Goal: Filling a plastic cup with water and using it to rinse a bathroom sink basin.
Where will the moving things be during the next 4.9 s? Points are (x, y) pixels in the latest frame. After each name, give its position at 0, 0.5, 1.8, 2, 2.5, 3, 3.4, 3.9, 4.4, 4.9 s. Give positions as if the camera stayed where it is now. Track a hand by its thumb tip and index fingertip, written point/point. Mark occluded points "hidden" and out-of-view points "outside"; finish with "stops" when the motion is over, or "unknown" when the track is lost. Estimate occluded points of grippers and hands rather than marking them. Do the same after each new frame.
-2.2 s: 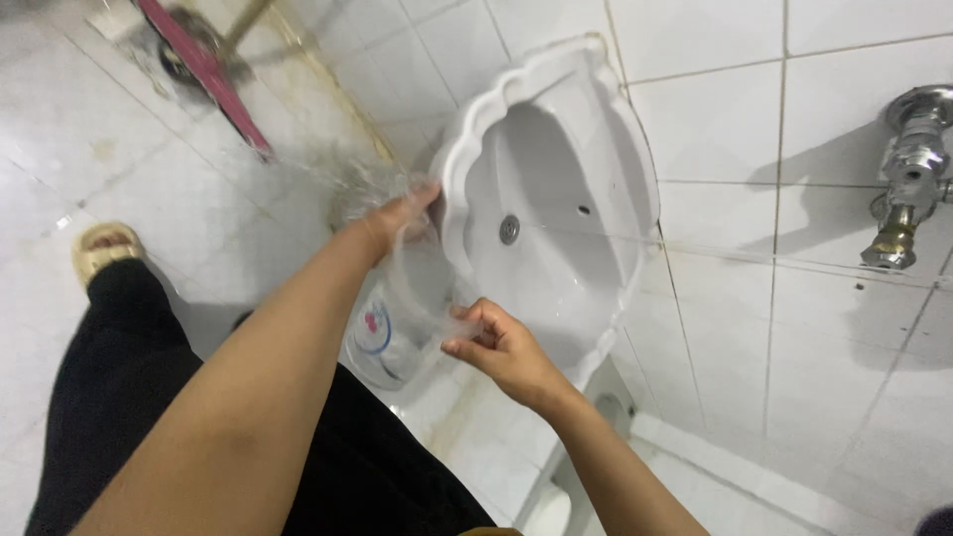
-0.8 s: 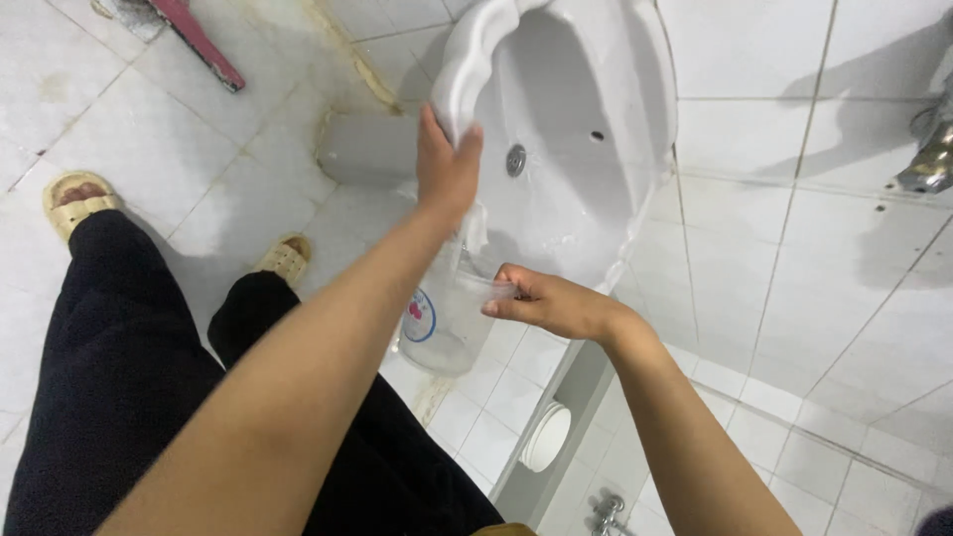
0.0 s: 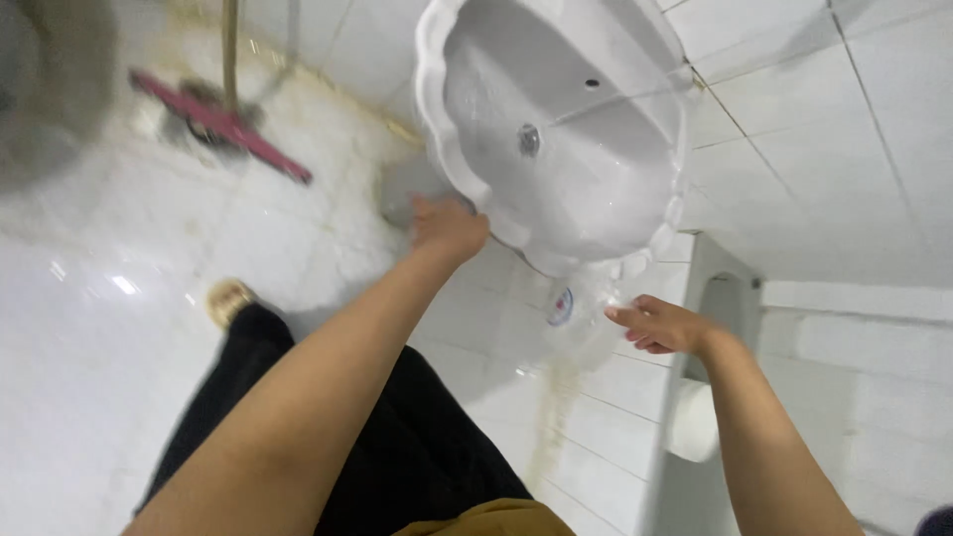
clear plastic cup with handle: (584, 313) (707, 256) (751, 139) (741, 132) (721, 135) (723, 143) (707, 137) (701, 137) (712, 127) (705, 134)
chrome and brass tap knob: (873, 61) (873, 61) (873, 61) (873, 61) (873, 61) outside outside outside outside outside
left hand: (483, 218)/(472, 212) (475, 157)/(461, 164) (748, 103)/(695, 106) (714, 105)/(692, 97) (710, 97)/(699, 95) (721, 91)/(705, 99) (700, 93)/(690, 97) (696, 92)/(685, 94) (703, 82)/(692, 88) (695, 89)/(684, 93)
right hand: (610, 311)/(631, 311) (674, 291)/(713, 289) (765, 187)/(784, 161) (773, 175)/(829, 100) outside outside outside outside outside outside

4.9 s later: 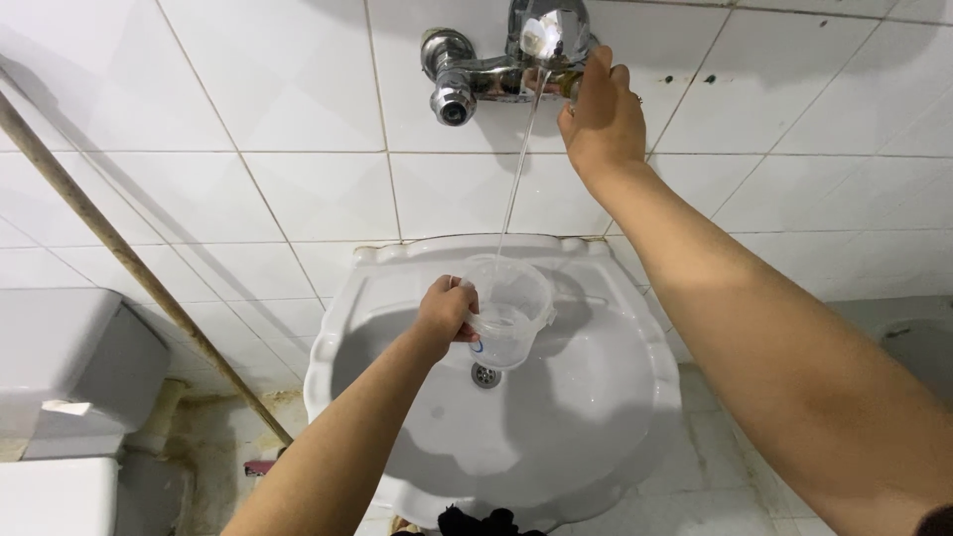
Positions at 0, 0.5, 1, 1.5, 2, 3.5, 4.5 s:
clear plastic cup with handle: (506, 311) (501, 311) (501, 317) (502, 322) (512, 329) (487, 348) (472, 400)
chrome and brass tap knob: (584, 86) (586, 89) (589, 90) (593, 89) (582, 80) (574, 87) (634, 129)
left hand: (470, 292)/(471, 294) (466, 294)/(466, 297) (467, 301)/(465, 300) (467, 304)/(466, 305) (480, 323)/(474, 313) (460, 350)/(460, 325) (456, 402)/(448, 375)
right hand: (574, 108)/(602, 64) (578, 110)/(604, 70) (578, 111)/(607, 65) (581, 110)/(611, 73) (572, 97)/(599, 56) (557, 100)/(579, 69) (525, 373)/(542, 352)

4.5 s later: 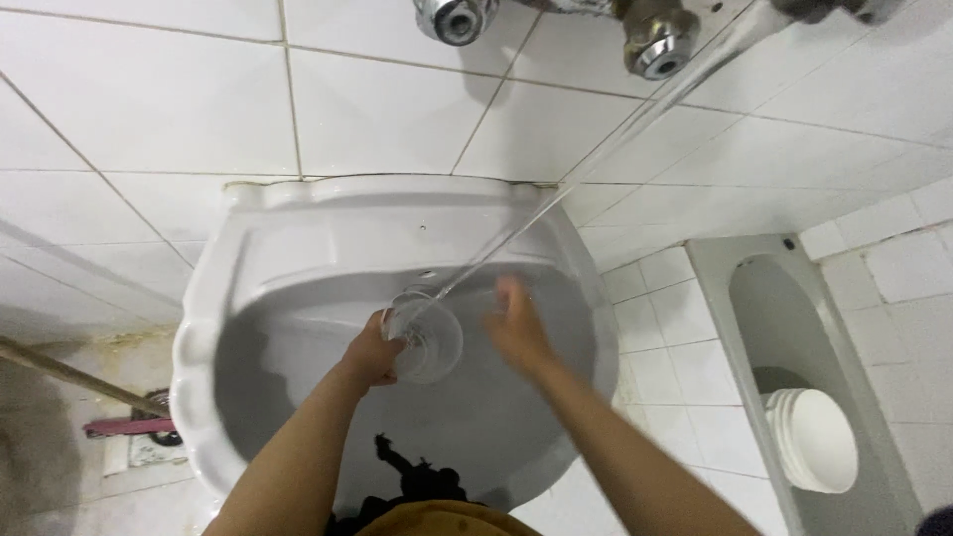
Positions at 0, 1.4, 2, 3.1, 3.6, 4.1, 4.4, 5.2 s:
clear plastic cup with handle: (423, 338) (448, 334) (447, 355) (450, 350) (453, 354) (451, 354) (446, 344) (440, 338)
left hand: (407, 344)/(393, 313) (417, 377)/(402, 344) (411, 388)/(397, 359) (391, 396)/(394, 378) (409, 403)/(400, 393) (387, 402)/(393, 390) (398, 388)/(386, 377) (412, 393)/(397, 363)
right hand: (485, 316)/(501, 287) (483, 355)/(491, 312) (500, 385)/(477, 349) (489, 352)/(488, 325) (490, 349)/(487, 322) (485, 351)/(489, 323) (482, 341)/(484, 313) (476, 336)/(476, 307)

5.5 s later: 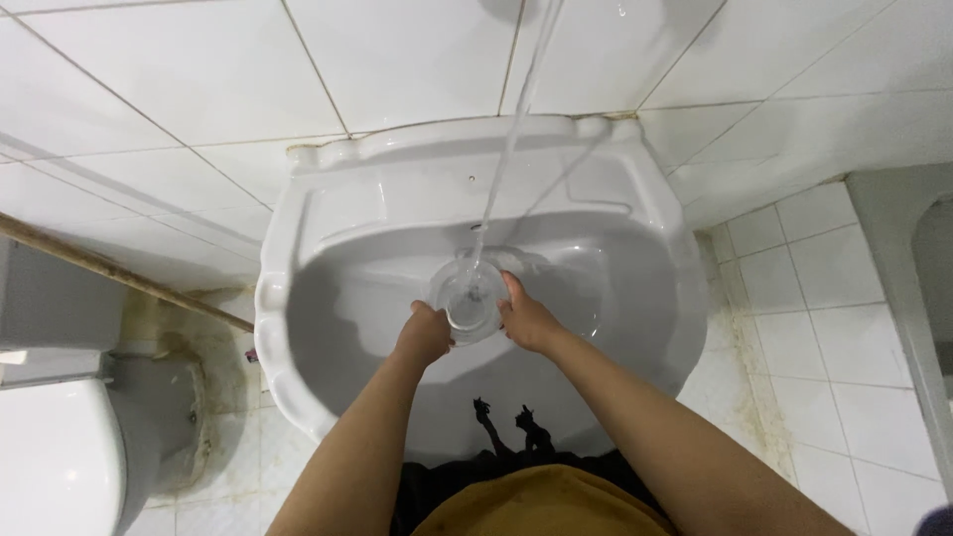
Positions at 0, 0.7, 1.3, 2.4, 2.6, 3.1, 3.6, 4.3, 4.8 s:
left hand: (444, 344)/(432, 327) (434, 369)/(442, 348) (423, 365)/(437, 338) (435, 347)/(437, 324) (434, 344)/(439, 322) (430, 350)/(445, 327) (421, 365)/(450, 344) (445, 324)/(438, 337) (422, 362)/(443, 343)

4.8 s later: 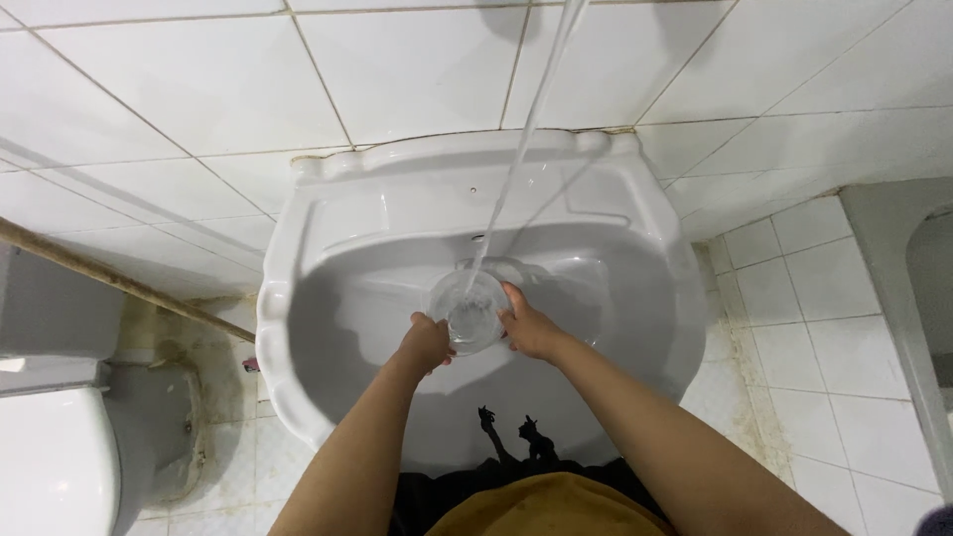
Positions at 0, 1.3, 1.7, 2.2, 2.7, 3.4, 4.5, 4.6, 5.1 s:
left hand: (425, 364)/(445, 346) (447, 329)/(436, 341) (444, 329)/(435, 340) (433, 357)/(437, 348) (444, 321)/(430, 333) (439, 374)/(453, 356) (453, 352)/(449, 331) (451, 347)/(447, 335) (451, 346)/(448, 346)
right hand: (499, 311)/(505, 285) (499, 312)/(505, 284) (496, 314)/(506, 291) (496, 318)/(505, 297) (497, 313)/(514, 303) (505, 319)/(517, 311) (508, 318)/(515, 297) stops

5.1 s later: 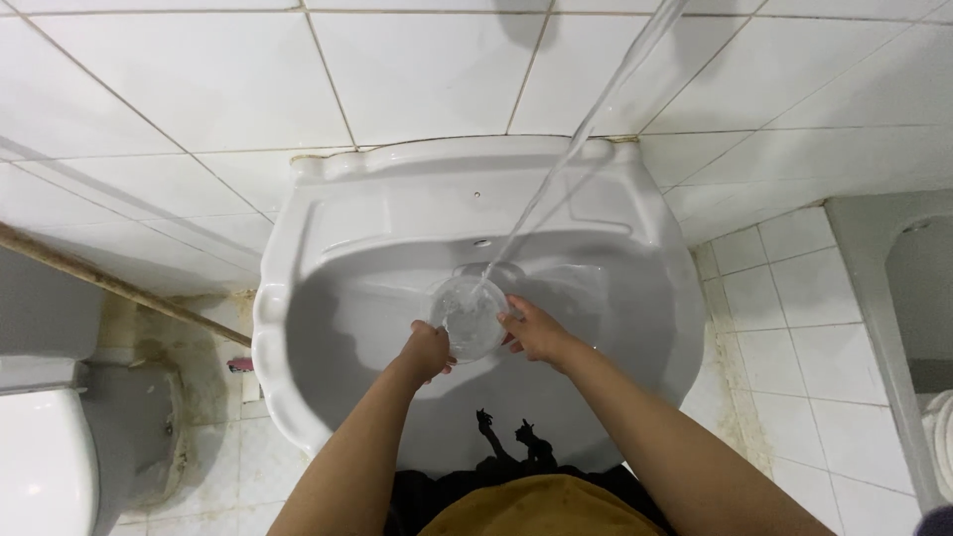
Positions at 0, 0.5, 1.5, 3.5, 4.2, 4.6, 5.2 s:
clear plastic cup with handle: (471, 316) (476, 321) (473, 345) outside (704, 522) outside (753, 488)
left hand: (440, 352)/(437, 353) (445, 362)/(439, 352) (442, 366)/(432, 365) (639, 374)/(638, 376) (607, 408)/(637, 385) (559, 427)/(557, 411) (589, 423)/(598, 387)
right hand: (499, 315)/(509, 298) (504, 319)/(511, 305) (503, 358)/(514, 334) outside outside/(731, 531) (700, 522)/(724, 535) (708, 457)/(755, 456)

